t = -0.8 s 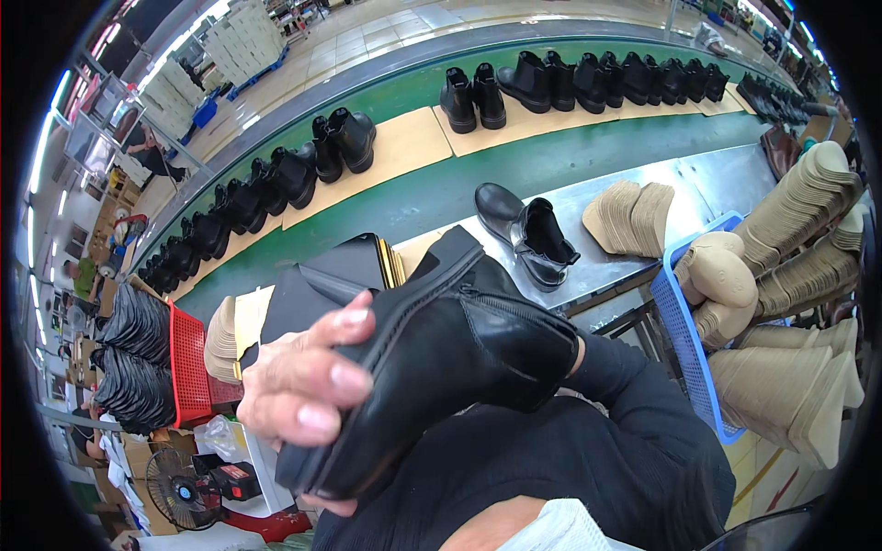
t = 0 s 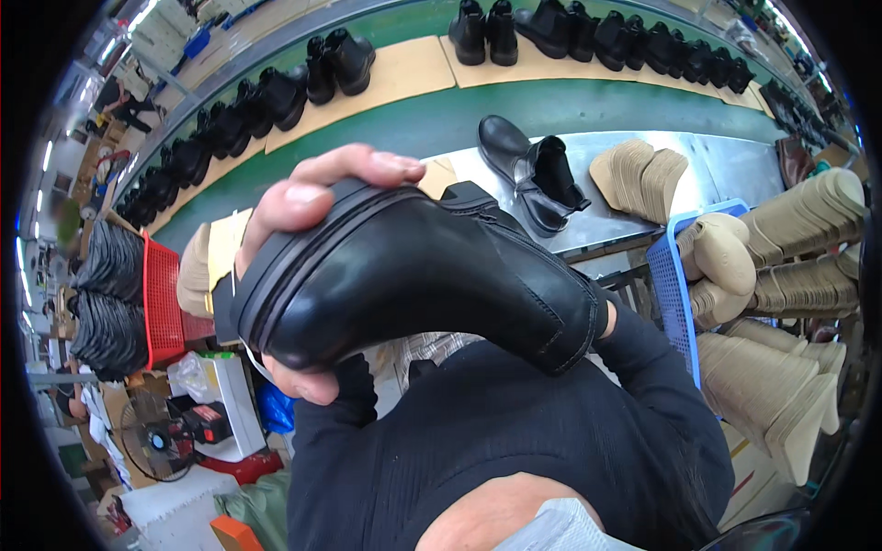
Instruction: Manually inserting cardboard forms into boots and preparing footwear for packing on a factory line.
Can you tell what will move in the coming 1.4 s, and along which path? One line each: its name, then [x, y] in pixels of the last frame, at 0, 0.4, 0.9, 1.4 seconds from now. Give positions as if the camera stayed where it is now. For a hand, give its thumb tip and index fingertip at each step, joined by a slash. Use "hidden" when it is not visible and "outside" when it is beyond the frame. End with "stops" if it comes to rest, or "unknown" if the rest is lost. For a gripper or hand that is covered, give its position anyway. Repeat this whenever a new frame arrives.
black leather ankle boot: [420, 282] [429, 199] [456, 190] [492, 195]
left hand: [323, 411]/[287, 190] [330, 198]/[377, 96] [421, 259]/[388, 227] [492, 164]/[488, 148]

